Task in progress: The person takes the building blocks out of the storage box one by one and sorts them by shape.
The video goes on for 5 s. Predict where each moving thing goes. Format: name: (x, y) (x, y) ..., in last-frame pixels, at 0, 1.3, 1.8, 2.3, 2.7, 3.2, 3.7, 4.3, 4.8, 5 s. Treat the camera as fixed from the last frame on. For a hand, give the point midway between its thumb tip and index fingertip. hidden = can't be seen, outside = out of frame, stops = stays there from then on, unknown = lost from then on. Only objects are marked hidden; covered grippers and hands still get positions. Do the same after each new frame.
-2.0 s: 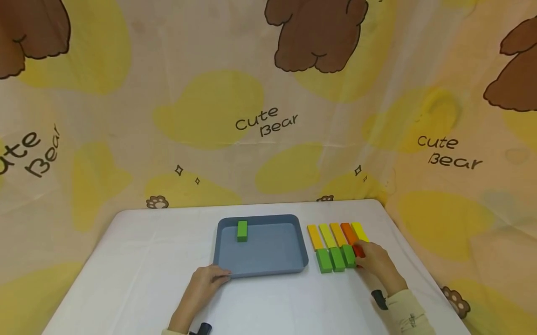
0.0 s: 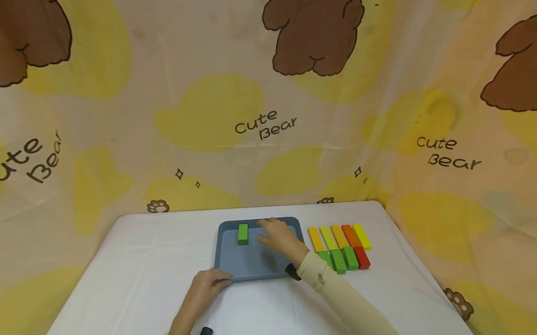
green rectangular block: (243, 234) (241, 234) (241, 234) (242, 231) (243, 231) (256, 234) (289, 234) (333, 239) (369, 246) (373, 251)
right hand: (255, 231) (239, 233) (237, 234) (238, 236) (239, 236) (251, 237) (284, 234) (329, 237) (365, 244) (369, 248)

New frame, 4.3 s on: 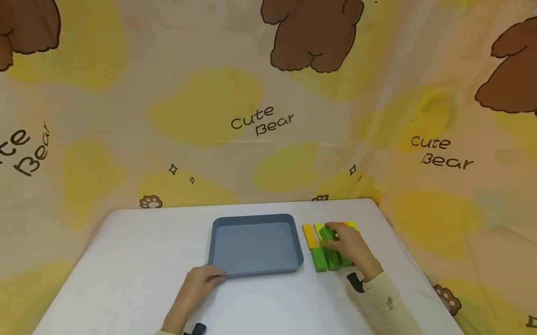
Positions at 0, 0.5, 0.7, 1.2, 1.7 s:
green rectangular block: (327, 236) (363, 243) (367, 248) stops
right hand: (324, 234) (358, 241) (363, 245) (361, 252) (361, 251)

